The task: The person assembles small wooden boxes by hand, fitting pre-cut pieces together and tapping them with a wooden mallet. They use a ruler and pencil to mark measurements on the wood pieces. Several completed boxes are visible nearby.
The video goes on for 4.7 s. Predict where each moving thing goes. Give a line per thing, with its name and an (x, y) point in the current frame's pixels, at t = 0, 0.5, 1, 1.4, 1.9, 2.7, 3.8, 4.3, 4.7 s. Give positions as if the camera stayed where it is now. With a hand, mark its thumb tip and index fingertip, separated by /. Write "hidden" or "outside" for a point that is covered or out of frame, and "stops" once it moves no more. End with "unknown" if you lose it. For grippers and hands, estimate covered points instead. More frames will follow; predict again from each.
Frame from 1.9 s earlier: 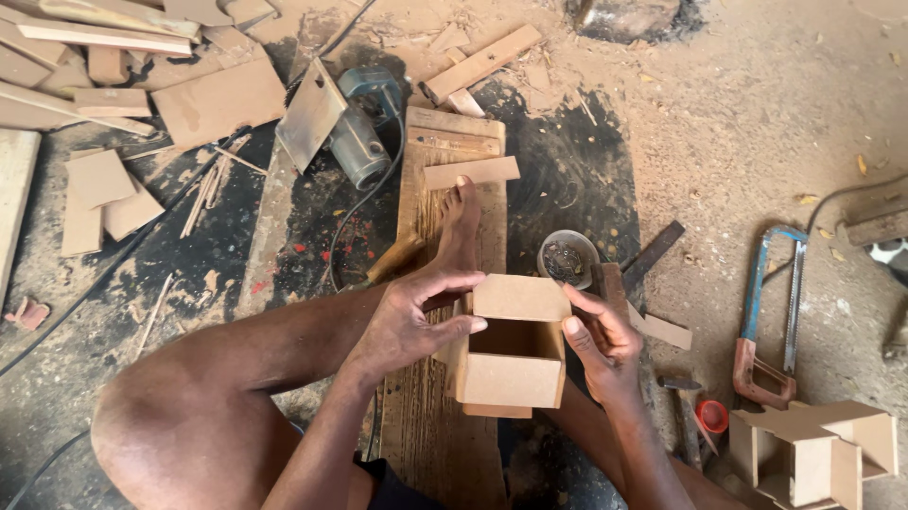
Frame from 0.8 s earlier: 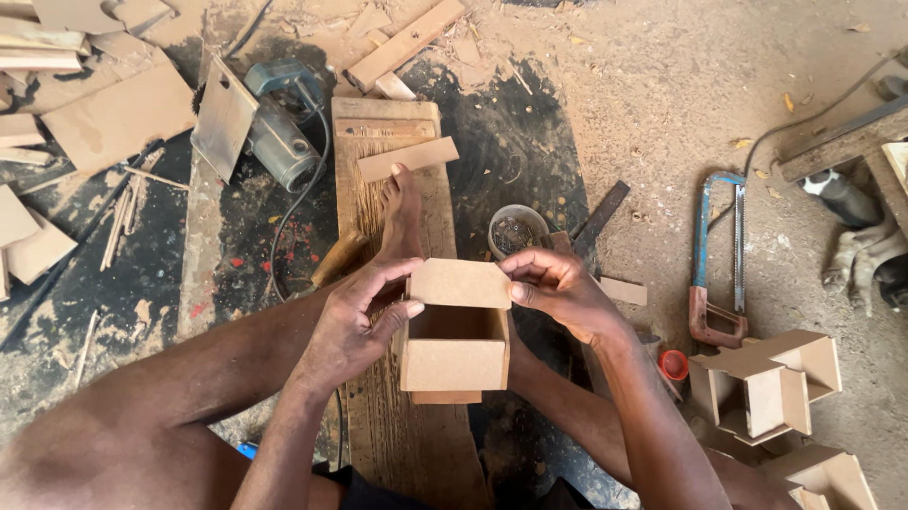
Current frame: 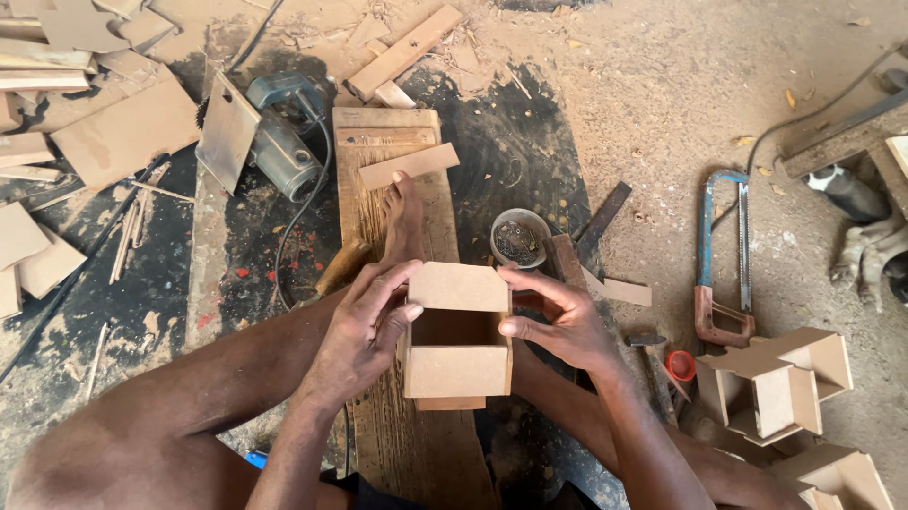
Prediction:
small open wooden box: (458, 351) (451, 340) (473, 334) (478, 322) (475, 315) (480, 315) (460, 349) (525, 303) (687, 227)
small wooden panel with clipped corners: (460, 286) (452, 278) (474, 274) (477, 262) (475, 254) (485, 256) (455, 275) (277, 278) (366, 307)
left hand: (418, 309)/(418, 264) (412, 304)/(413, 256) (415, 280)/(431, 250) (439, 297)/(437, 241) (439, 289)/(436, 231) (412, 284)/(430, 227) (405, 299)/(406, 257) (252, 256)/(260, 255) (380, 295)/(374, 247)
right hand: (506, 328)/(505, 276) (498, 309)/(498, 267) (522, 305)/(521, 266) (526, 292)/(525, 255) (523, 284)/(523, 245) (531, 287)/(533, 250) (502, 326)/(509, 277) (604, 270)/(607, 247) (735, 253)/(756, 247)

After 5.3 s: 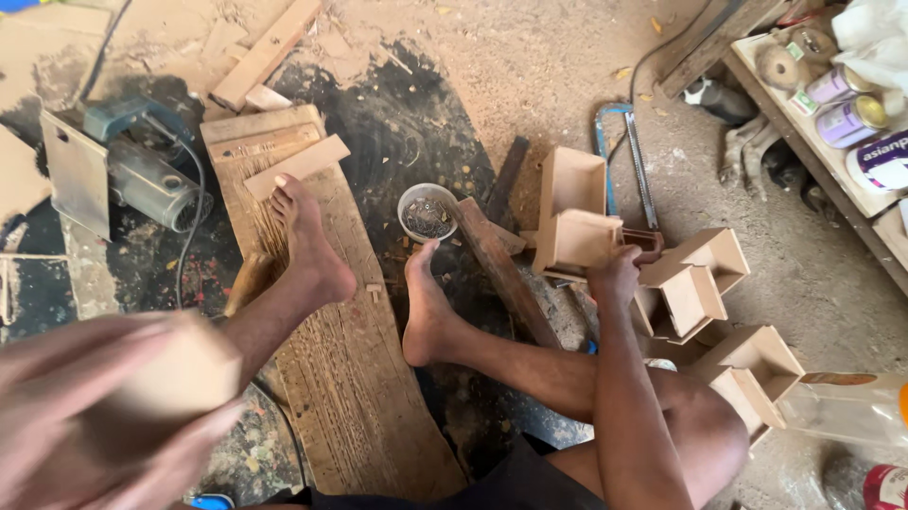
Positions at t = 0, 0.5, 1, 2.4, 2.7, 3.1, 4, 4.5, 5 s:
small wooden panel with clipped corners: (177, 368) outside (265, 325) (343, 280) (343, 280) (343, 280) hidden hidden hidden
chisel with round wooden handle: (251, 280) (251, 280) (251, 280) (252, 312) (249, 297) (118, 229) (427, 158) (421, 225) (423, 230)
long dark wooden mallet bar: (505, 273) (505, 273) (505, 273) (509, 257) (506, 253) (510, 230) (516, 278) (514, 331) (513, 335)
left hand: (285, 342)/(239, 269) (169, 342)/(110, 285) (293, 345)/(271, 295) (316, 276)/(319, 265) (272, 279)/(239, 261) (176, 237)/(121, 198) (462, 193)/(444, 123) (444, 243)/(437, 223) (443, 244)/(437, 226)
right hand: (599, 260)/(629, 246) (586, 242)/(619, 222) (609, 264)/(632, 243) (518, 309)/(547, 276) (519, 302)/(549, 285) (522, 253)/(534, 240) (541, 293)/(528, 299) (535, 349)/(530, 348) (530, 354)/(528, 355)

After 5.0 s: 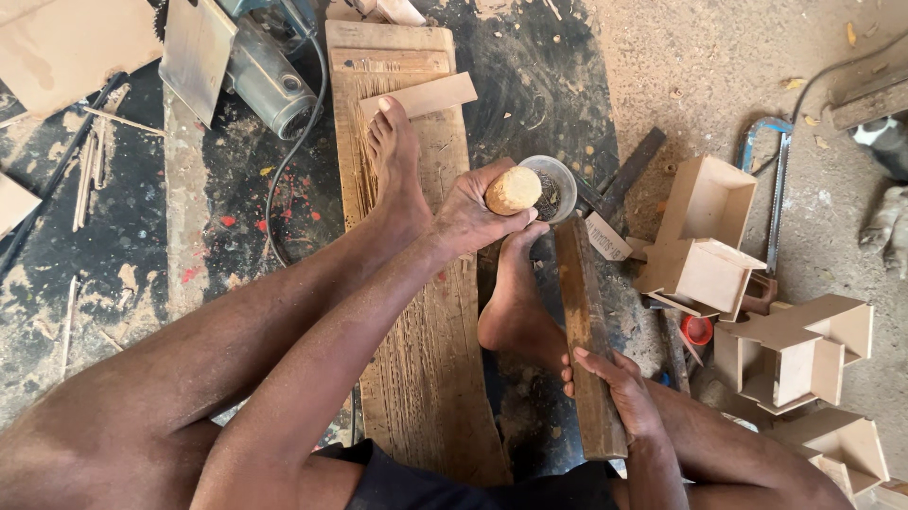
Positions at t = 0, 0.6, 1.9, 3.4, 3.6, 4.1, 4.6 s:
chisel with round wooden handle: (512, 191) (512, 201) (506, 196) (484, 189) (475, 190) (479, 190) (490, 183)
long dark wooden mallet bar: (589, 336) (585, 338) (645, 238) (556, 199) (539, 210) (595, 221) (601, 225)
left hand: (532, 214)/(531, 193) (535, 227)/(533, 198) (524, 225)/(525, 194) (504, 217)/(502, 185) (501, 218)/(500, 181) (511, 221)/(505, 186) (508, 207)/(511, 185)
right hand: (580, 351)/(574, 349) (576, 353)/(570, 350) (614, 300)/(641, 246) (589, 318)/(629, 236) (588, 324)/(593, 240) (586, 333)/(643, 252) (591, 337)/(645, 257)

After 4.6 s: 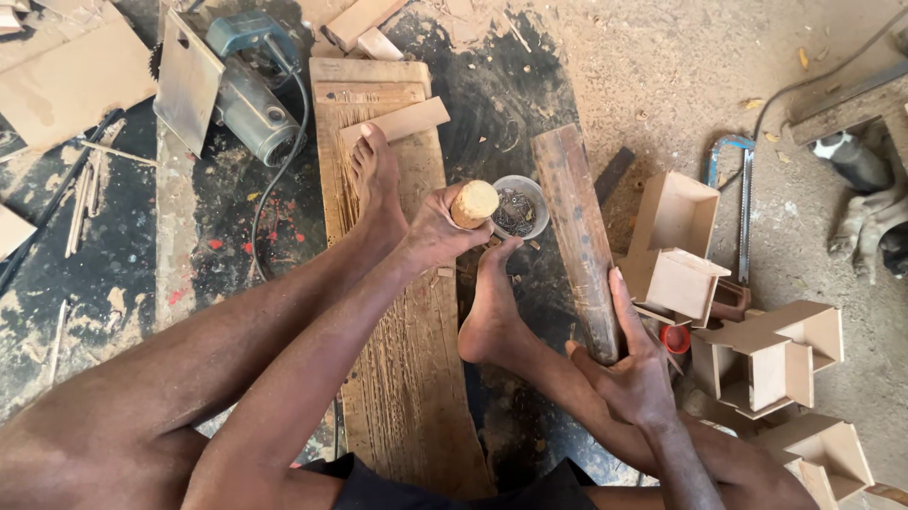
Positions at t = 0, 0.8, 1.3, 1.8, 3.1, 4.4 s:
chisel with round wooden handle: (472, 204) (472, 201) (468, 214) (471, 213) (439, 192) hidden
long dark wooden mallet bar: (579, 241) (560, 244) (522, 237) (535, 219) (570, 227) (563, 265)
left hand: (490, 227)/(493, 205) (487, 226)/(485, 194) (497, 233)/(499, 205) (490, 238)/(491, 203) (478, 188)/(458, 168) (368, 218)/(346, 144)
right hand: (574, 351)/(622, 270) (565, 353)/(610, 272) (584, 345)/(586, 263) (573, 329)/(602, 249) (566, 311)/(611, 243) (537, 302)/(579, 255)

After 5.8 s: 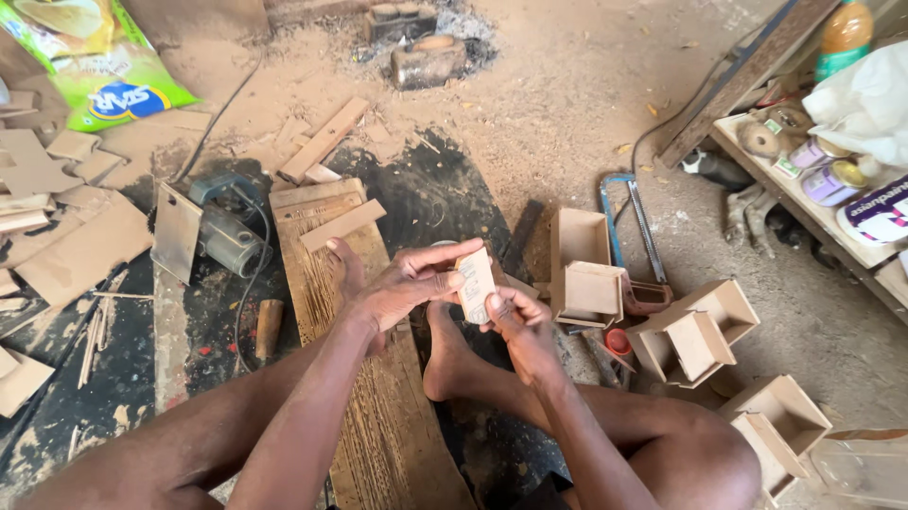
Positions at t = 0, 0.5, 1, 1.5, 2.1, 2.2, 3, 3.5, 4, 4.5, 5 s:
small open wooden box: (586, 268) (586, 268) (586, 268) (586, 268) (586, 268) (586, 268) (605, 274) (513, 325) (505, 329) (505, 315) (502, 320)
small wooden panel with clipped corners: (475, 285) (494, 327) (521, 326) (544, 337) (491, 316) (473, 317) (407, 316) (416, 310) (468, 299) (495, 295) (493, 297)
left hand: (461, 281)/(477, 244) (468, 303)/(484, 276) (482, 324)/(481, 284) (501, 345)/(488, 308) (456, 337)/(442, 299) (441, 344)/(426, 307) (392, 355)/(377, 323) (402, 349)/(388, 318) (454, 331)/(444, 301) (476, 329)/(467, 299) (471, 329)/(464, 298)
right hand: (492, 301)/(483, 293) (520, 334)/(509, 314) (578, 316)/(535, 329) (607, 333)/(553, 345) (597, 313)/(614, 289) (596, 320)/(613, 285) (648, 277)/(650, 258) (564, 309)/(550, 300) (516, 321)/(517, 286) (501, 324)/(517, 266) (511, 325)/(507, 292)

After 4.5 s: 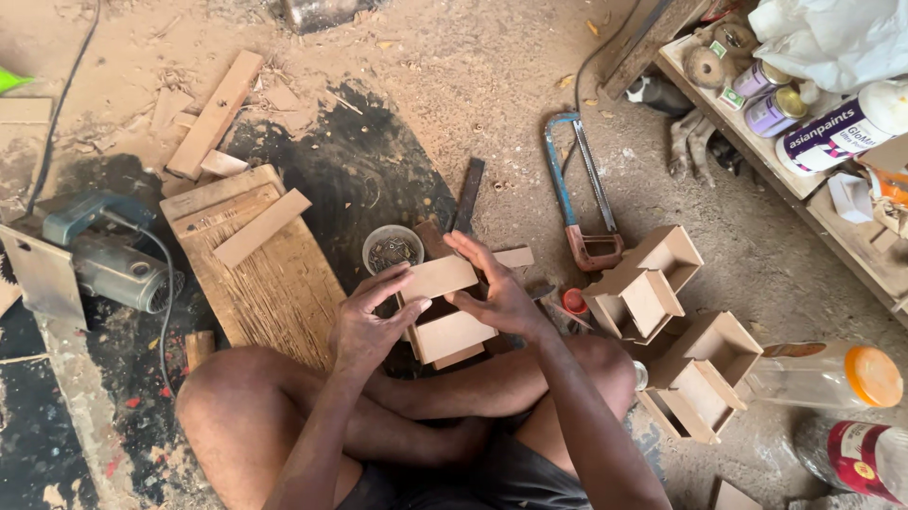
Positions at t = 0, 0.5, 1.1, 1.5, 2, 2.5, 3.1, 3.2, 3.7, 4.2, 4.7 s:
left hand: (423, 305)/(409, 275) (418, 306)/(406, 274) (405, 287)/(407, 268) (408, 290)/(408, 276) (412, 288)/(412, 275) (412, 288)/(411, 276) (410, 286)/(407, 277) (412, 286)/(409, 276) (411, 297)/(402, 271) (416, 309)/(395, 255) (418, 312)/(405, 265)
right hand: (448, 297)/(458, 233) (459, 295)/(451, 257) (465, 293)/(459, 258) (467, 295)/(462, 259) (469, 295)/(464, 258) (469, 295)/(464, 259) (465, 294)/(461, 255) (465, 294)/(460, 256) (473, 282)/(463, 257) (477, 277)/(465, 250) (474, 289)/(466, 256)

